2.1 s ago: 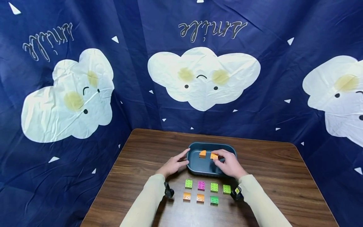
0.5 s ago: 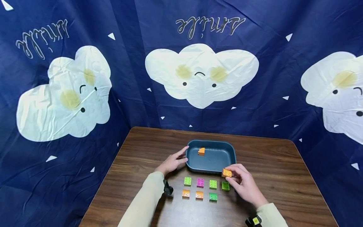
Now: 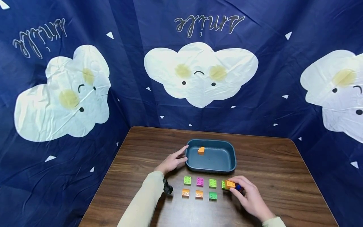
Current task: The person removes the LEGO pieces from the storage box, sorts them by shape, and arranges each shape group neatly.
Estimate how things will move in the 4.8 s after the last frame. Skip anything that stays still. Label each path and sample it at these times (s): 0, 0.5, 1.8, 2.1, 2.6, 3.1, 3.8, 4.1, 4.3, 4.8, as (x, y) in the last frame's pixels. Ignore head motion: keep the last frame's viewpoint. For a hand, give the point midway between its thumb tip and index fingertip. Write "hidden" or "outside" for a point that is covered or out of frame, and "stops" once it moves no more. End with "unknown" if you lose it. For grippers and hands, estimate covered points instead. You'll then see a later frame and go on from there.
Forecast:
orange LEGO brick: (230, 184) (227, 196) stops
right hand: (225, 186) (221, 198) (222, 200) (222, 200) (223, 194) (218, 172) (205, 153) (201, 151) (200, 150) (195, 150)

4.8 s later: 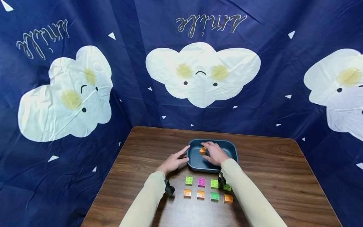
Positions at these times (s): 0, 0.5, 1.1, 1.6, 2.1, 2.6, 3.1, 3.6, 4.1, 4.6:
orange LEGO brick: (202, 150) (202, 151) (202, 153) (204, 155) (207, 152) (212, 151) (217, 150) (224, 155) (232, 163) (240, 177)
right hand: (197, 151) (195, 152) (197, 156) (198, 156) (201, 153) (206, 153) (211, 153) (218, 156) (227, 165) (234, 180)

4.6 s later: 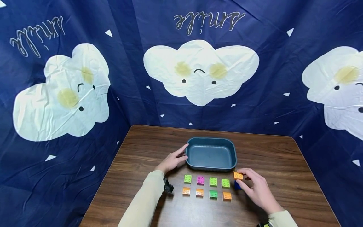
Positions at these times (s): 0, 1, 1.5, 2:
orange LEGO brick: (238, 175) (242, 197) stops
right hand: (233, 178) (237, 199) stops

